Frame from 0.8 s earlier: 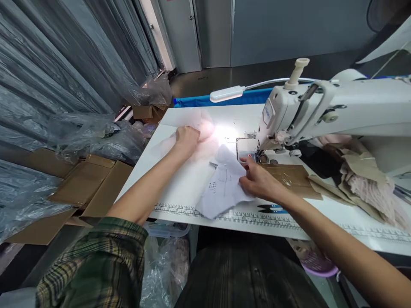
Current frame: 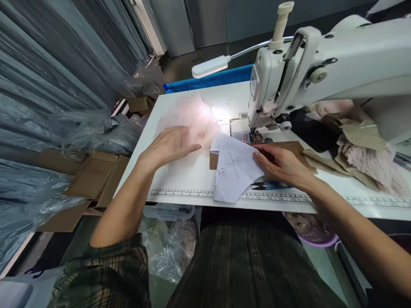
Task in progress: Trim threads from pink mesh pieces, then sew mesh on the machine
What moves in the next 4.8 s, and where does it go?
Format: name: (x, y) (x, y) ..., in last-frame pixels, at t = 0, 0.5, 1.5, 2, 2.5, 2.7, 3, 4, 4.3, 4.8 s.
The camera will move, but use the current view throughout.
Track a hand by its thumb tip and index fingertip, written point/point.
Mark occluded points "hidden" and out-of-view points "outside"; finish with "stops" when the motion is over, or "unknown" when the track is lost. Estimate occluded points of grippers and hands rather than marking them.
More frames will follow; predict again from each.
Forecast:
white paper pattern: (234, 167) (237, 169) (227, 163) (227, 165) (223, 155) (223, 156) (222, 157) (218, 157) (220, 160) (223, 159)
left hand: (201, 148)/(191, 141) (193, 143)/(189, 141) (222, 161)/(217, 167) (244, 156)/(245, 147) (251, 141)/(248, 138) (250, 141)/(247, 138) (246, 138)/(248, 139) (231, 137)/(237, 133) (247, 145)/(246, 138) (242, 139)/(247, 137)
right hand: (256, 157)/(250, 151) (253, 151)/(247, 141) (253, 154)/(242, 143) (252, 158)/(246, 157) (246, 163)/(243, 159) (251, 163)/(247, 160) (252, 163)/(247, 160) (253, 171)/(244, 163) (253, 171)/(244, 164) (252, 168)/(244, 163)

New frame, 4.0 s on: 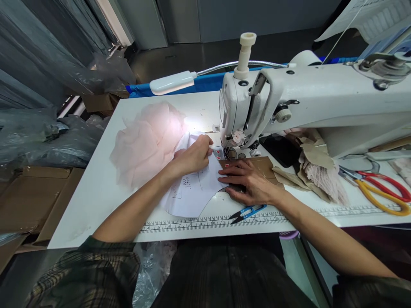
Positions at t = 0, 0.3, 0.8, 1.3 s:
white paper pattern: (192, 180) (194, 182) (197, 179) (202, 164)
left hand: (205, 155)/(211, 151) (222, 163)/(221, 155) (216, 156)/(221, 153) (217, 154)/(222, 154)
right hand: (228, 192)/(219, 184) (229, 193)/(219, 185) (227, 190)/(220, 183) (228, 182)/(224, 170)

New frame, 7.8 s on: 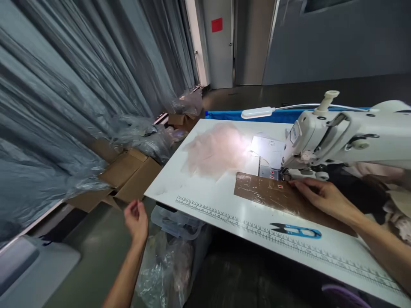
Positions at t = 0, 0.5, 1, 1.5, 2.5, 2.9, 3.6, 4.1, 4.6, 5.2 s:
single sheer pink mesh piece: hidden (206, 157) (261, 184) (265, 187) (275, 193) (275, 192) (276, 194) (280, 194) (266, 185) (272, 186)
blue thread snips: (296, 231) (296, 231) (296, 231) (296, 231) (353, 230) (353, 227) (341, 210) stops
left hand: (141, 202)/(142, 198) (205, 148)/(202, 148) (278, 214)/(274, 214) (249, 192)/(265, 189) (265, 192)/(264, 181) (264, 182)/(258, 174) (272, 193)/(274, 192) (277, 189)/(270, 188) (272, 165)/(274, 166) (263, 207)/(271, 208)
right hand: (295, 185)/(289, 188) (298, 186)/(294, 186) (297, 184)/(293, 186) (299, 213)/(297, 214) (292, 196)/(293, 200) (294, 188)/(296, 192) (295, 186)/(290, 184) (285, 198)/(286, 206) (279, 192)/(282, 188) (283, 193)/(273, 186)

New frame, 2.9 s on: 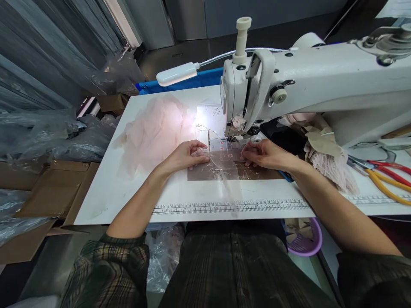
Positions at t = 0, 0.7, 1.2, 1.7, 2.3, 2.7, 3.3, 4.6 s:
single sheer pink mesh piece: (225, 167) (226, 168) (225, 171) (218, 160) (221, 161) (221, 159) stops
blue thread snips: (286, 175) (277, 163) stops
left hand: (212, 160)/(208, 152) (222, 168)/(225, 166) (221, 167)/(217, 167) (220, 138)/(222, 137) (215, 188)/(223, 184) (219, 187)/(223, 187) (222, 183)/(227, 179) (224, 182)/(227, 178)
right hand: (240, 157)/(242, 160) (240, 155)/(237, 153) (230, 174)/(233, 180) (229, 165)/(231, 159) (232, 165)/(223, 161) (238, 162)/(225, 159) stops

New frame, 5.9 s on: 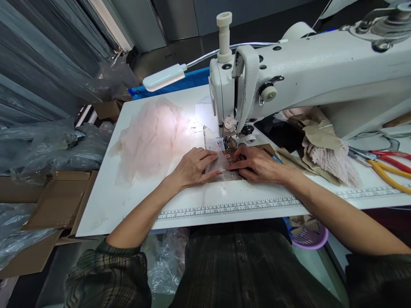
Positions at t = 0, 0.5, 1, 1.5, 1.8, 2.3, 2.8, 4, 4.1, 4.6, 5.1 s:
single sheer pink mesh piece: (216, 160) (217, 159) (217, 159) (217, 159) (215, 156) (215, 155) (215, 154) (218, 153) (218, 153) (217, 151) (215, 150)
left hand: (222, 174)/(219, 161) (219, 170)/(218, 162) (224, 175)/(219, 158) (223, 165)/(220, 157) (221, 159)/(223, 150) (222, 160)/(224, 145) (223, 159)/(223, 145) (224, 161)/(224, 148) (224, 160)/(224, 152) (222, 159)/(225, 150) (224, 153)/(219, 140)
right hand: (239, 170)/(226, 171) (239, 169)/(226, 171) (239, 170)/(226, 172) (237, 170)/(225, 171) (236, 165)/(226, 163) (236, 163)/(225, 159) (236, 163)/(225, 160) (237, 163)/(225, 161) (237, 163)/(225, 161) (236, 163)/(223, 156) (242, 155)/(232, 146)

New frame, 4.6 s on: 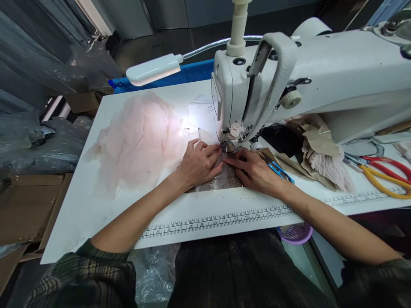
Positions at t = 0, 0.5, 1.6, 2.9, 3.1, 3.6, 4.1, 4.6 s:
single sheer pink mesh piece: (215, 156) (212, 155) (215, 153) (215, 155) (215, 154) (213, 150) (212, 148) (212, 145)
left hand: (220, 164)/(223, 154) (223, 158)/(217, 144) (222, 179)/(225, 177) (223, 179)/(223, 178) (222, 180)/(223, 179) (220, 187)/(219, 179) (221, 181)/(222, 169) (221, 176)/(222, 162)
right hand: (235, 169)/(221, 161) (241, 161)/(231, 151) (237, 182)/(222, 180) (239, 165)/(224, 162) (239, 165)/(224, 161) (237, 168)/(224, 163) (236, 165)/(223, 156) (238, 164)/(225, 158)

